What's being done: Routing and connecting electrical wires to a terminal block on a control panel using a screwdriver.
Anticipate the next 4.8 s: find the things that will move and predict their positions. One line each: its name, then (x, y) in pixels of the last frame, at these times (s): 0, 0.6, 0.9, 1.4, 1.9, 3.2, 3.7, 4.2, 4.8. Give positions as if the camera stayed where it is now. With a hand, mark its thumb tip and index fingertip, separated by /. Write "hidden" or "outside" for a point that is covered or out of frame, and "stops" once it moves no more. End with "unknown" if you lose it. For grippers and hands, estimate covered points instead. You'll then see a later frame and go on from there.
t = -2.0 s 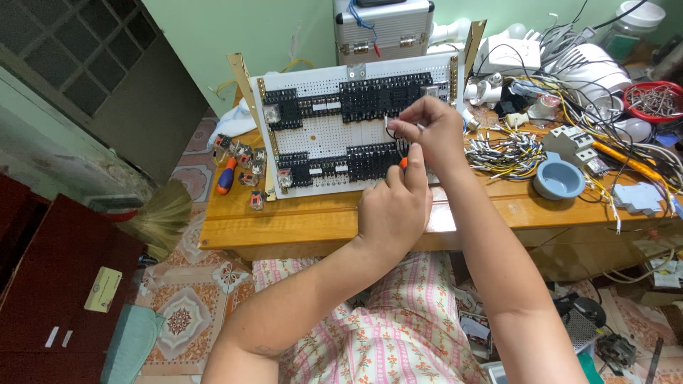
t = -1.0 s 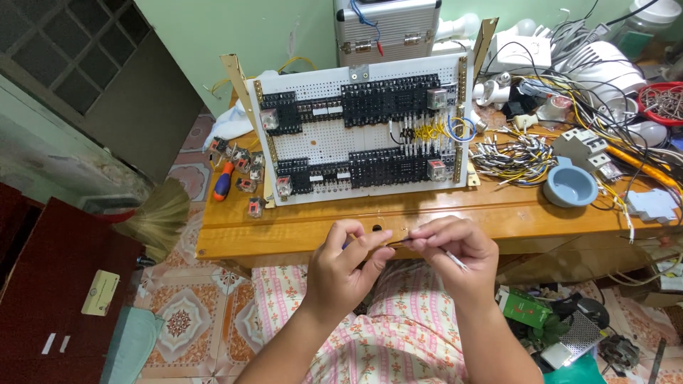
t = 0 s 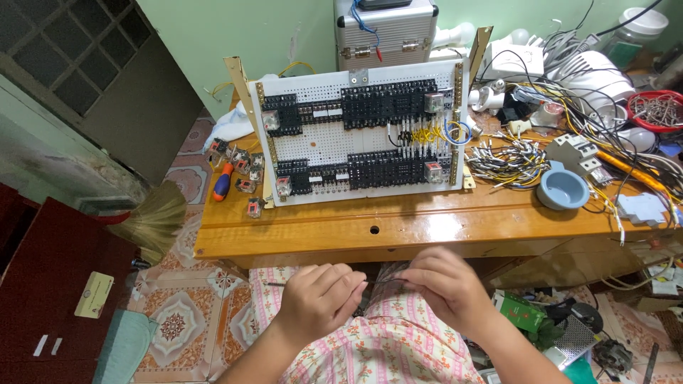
orange and blue screwdriver: (280, 284) (344, 312) (362, 319) (344, 294) (320, 281) (328, 247) (358, 191) (382, 115) (385, 108)
short black wire with white ends: (386, 281) (398, 279) (403, 286) (475, 204) (520, 153) hidden hidden hidden hidden
left hand: (363, 285)/(362, 280) (362, 305)/(362, 319) (382, 313)/(375, 326) (362, 298)/(369, 269) (306, 259)/(300, 229) (314, 221)/(303, 208) (363, 200)/(343, 188) (392, 117)/(383, 104) (400, 110)/(393, 95)
right hand: (415, 284)/(400, 276) (411, 270)/(405, 267) (424, 264)/(411, 258) (465, 228)/(462, 229) (520, 152)/(518, 152) (401, 148)/(400, 144) (401, 133)/(409, 133) (402, 131)/(414, 131) (404, 130)/(412, 138)

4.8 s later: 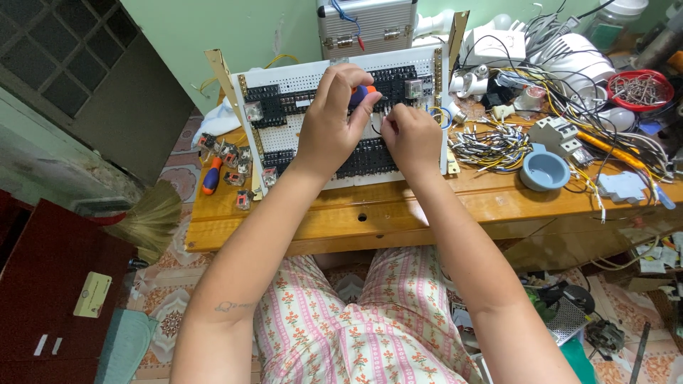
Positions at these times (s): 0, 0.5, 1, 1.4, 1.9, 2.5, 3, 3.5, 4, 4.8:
orange and blue screwdriver: (361, 95) (378, 96) hidden hidden hidden hidden (355, 139) (330, 190) (361, 165) (385, 161)
left hand: (376, 96)/(368, 82) (383, 100)/(386, 86) (392, 110)/(397, 105) (396, 107)/(405, 107) (415, 101)/(412, 99) (414, 114)/(426, 56) (357, 148)/(347, 110) (324, 200)/(310, 175) (365, 177)/(361, 168) (394, 175)/(392, 171)
right hand: (387, 119)/(395, 126) (388, 120)/(391, 124) (392, 117)/(397, 127) (393, 120)/(400, 125) (392, 121)/(399, 123) (410, 116)/(411, 132) (391, 118)/(393, 117) (381, 111)/(374, 112) (391, 108)/(385, 106) (390, 106)/(383, 106)

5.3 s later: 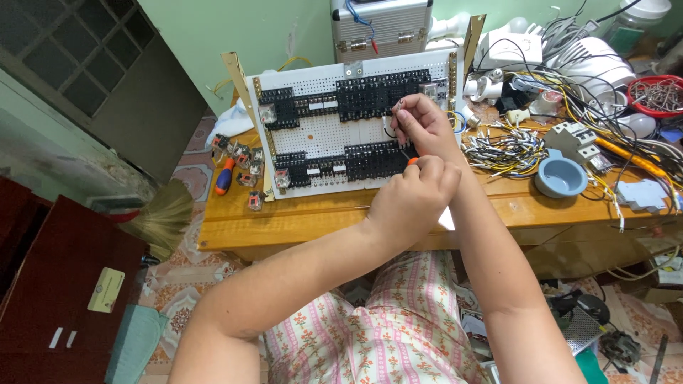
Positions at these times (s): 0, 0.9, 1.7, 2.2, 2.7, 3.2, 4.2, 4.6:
orange and blue screwdriver: (412, 162) (416, 168) (404, 230) (348, 264) (305, 257) (305, 273) (321, 288) (318, 280)
short black wire with white ends: (398, 123) (395, 123) (399, 123) (394, 106) (334, 249) (336, 264) (339, 279) (348, 271)
left hand: (426, 180)/(439, 172) (432, 188)/(450, 158) (424, 234)/(410, 218) (345, 262)/(345, 259) (318, 248)/(325, 252) (330, 262)/(333, 263) (347, 282)/(352, 280) (344, 268)/(347, 275)
right hand: (402, 112)/(396, 111) (394, 123)/(393, 111) (393, 117)/(392, 109) (395, 101)/(391, 98) (337, 257)/(325, 225) (353, 274)/(328, 250) (358, 298)/(352, 300) (354, 278)/(361, 277)

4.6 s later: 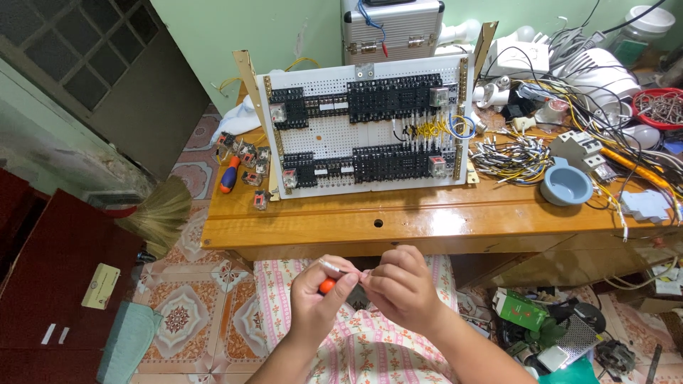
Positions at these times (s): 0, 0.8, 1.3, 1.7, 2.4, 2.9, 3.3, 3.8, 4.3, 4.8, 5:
orange and blue screwdriver: (327, 286) (336, 298) (326, 282) (320, 269) (342, 257) (360, 180) (401, 105) (415, 105) hidden hidden hidden
short black wire with white ends: (356, 277) (352, 273) (416, 213) (529, 157) hidden hidden hidden hidden hidden hidden hidden
left hand: (353, 275)/(356, 282) (346, 266)/(344, 270) (337, 249)/(332, 234) (294, 234)/(300, 229) (331, 242)/(322, 226) (372, 187)/(362, 163) (420, 113)/(409, 86) (428, 112)/(423, 90) (467, 119)/(475, 105) (460, 125)/(472, 94) (464, 115)/(484, 67)
right hand: (363, 285)/(370, 284) (363, 281)/(368, 283) (429, 233)/(424, 234) (523, 147)/(524, 149) (471, 151)/(468, 142) (414, 129)/(421, 126) (413, 131)/(423, 130) (412, 130)/(425, 130) (423, 120)/(430, 99) (423, 127)/(429, 112) (420, 130)/(426, 118)

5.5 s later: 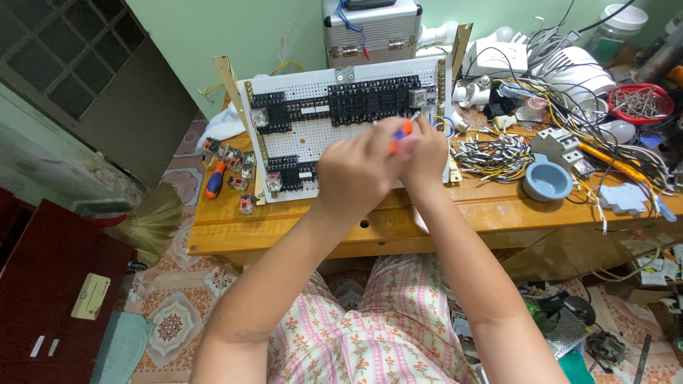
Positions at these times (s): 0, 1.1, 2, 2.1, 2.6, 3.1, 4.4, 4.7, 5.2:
orange and blue screwdriver: (401, 134) (343, 206) (333, 178) (337, 179) (367, 179) (379, 182) (410, 176) (410, 170) (410, 170)
short black wire with white ends: hidden (387, 119) (394, 126) (396, 127) (400, 124) (401, 122) (399, 121) (398, 121) (404, 120)
left hand: (411, 141)/(402, 124) (311, 199)/(325, 199) (317, 199)/(316, 179) (327, 197)/(326, 176) (367, 194)/(362, 175) (388, 198)/(383, 180) (430, 201)/(437, 184) (434, 193)/(457, 159) (418, 183)/(435, 160)
right hand: (403, 141)/(408, 135) (390, 115)/(382, 118) (387, 133)/(389, 113) (388, 130)/(390, 116) (399, 124)/(392, 110) (399, 124)/(394, 106) (397, 120)/(394, 100) (397, 120)/(393, 100) (402, 116)/(401, 103)

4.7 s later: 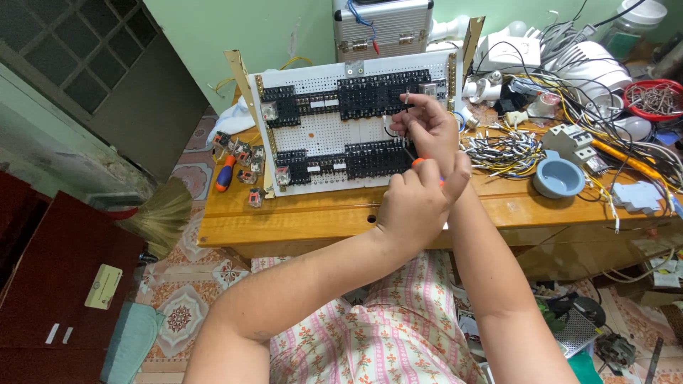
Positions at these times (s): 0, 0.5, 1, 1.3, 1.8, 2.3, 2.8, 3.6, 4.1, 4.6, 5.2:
orange and blue screwdriver: (418, 164) (418, 163) (335, 169) (343, 195) (332, 211) (318, 227) (318, 226) (317, 224) (318, 225) (318, 224) (317, 230)
short black wire with white ends: (407, 115) (413, 114) (410, 116) (398, 122) (355, 201) (345, 205) (336, 202) (334, 194) (511, 135) (505, 132) hidden
left hand: (442, 187)/(466, 152) (426, 177)/(444, 153) (299, 169)/(316, 162) (313, 184)/(327, 184) (306, 188)/(313, 198) (326, 190)/(330, 185) (325, 186)/(328, 186) (317, 182)/(320, 180) (316, 181)/(320, 180) (317, 184)/(320, 178) (317, 187)/(323, 178)
right hand: (406, 114)/(402, 94) (411, 110)/(410, 97) (413, 109)/(404, 103) (399, 115)/(393, 111) (348, 188)/(340, 185) (329, 194)/(327, 197) (342, 210)/(339, 213) (339, 201)/(341, 201) (510, 133)/(515, 128) (505, 134)/(505, 125) (385, 137)/(389, 121)

